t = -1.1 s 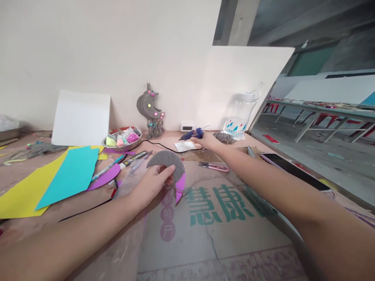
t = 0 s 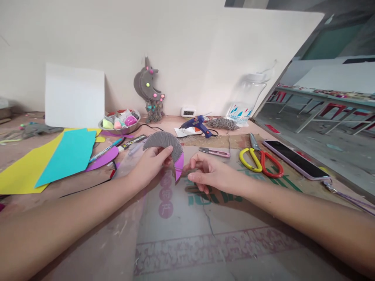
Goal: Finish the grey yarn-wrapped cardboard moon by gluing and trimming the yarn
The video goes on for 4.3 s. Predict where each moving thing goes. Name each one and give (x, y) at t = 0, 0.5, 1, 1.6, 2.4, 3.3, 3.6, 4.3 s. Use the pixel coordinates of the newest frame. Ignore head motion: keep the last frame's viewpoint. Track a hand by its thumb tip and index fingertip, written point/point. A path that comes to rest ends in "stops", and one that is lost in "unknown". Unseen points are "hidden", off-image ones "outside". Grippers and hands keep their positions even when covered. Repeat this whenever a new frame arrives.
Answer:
grey yarn-wrapped purple cardboard moon: (171, 144) (174, 146) (176, 149) (179, 150) stops
left hand: (173, 146)/(171, 158) (177, 149)/(173, 161) (180, 153)/(175, 167) (181, 155)/(177, 170) stops
right hand: (187, 175)/(194, 168) (194, 160)/(195, 164) (193, 159)/(193, 163) (194, 159)/(194, 162) (195, 158)/(195, 161) (191, 167)/(191, 160) (192, 164)/(192, 165) (192, 163)/(192, 166)

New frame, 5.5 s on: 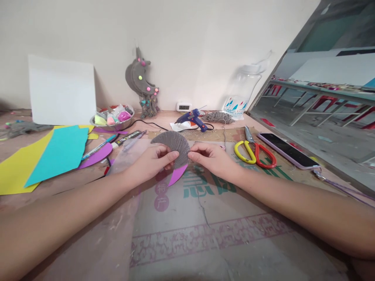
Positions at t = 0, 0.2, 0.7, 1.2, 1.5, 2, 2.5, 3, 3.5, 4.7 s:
small pink thread snips: (213, 145) (213, 145) (213, 145) (213, 145) (213, 145) (213, 145) (207, 143) (192, 159) (191, 159) (187, 164)
left hand: (180, 152)/(172, 166) (184, 160)/(172, 170) (183, 158)/(171, 171) (182, 161)/(172, 170) (175, 146)/(173, 165) stops
right hand: (188, 154)/(188, 159) (189, 153)/(190, 158) (190, 152)/(191, 157) (188, 154)/(189, 159) (188, 153)/(189, 158) (206, 132)/(204, 131) (209, 143)/(205, 142) (193, 162)/(188, 154) (190, 164)/(187, 152) (189, 166)/(186, 159)

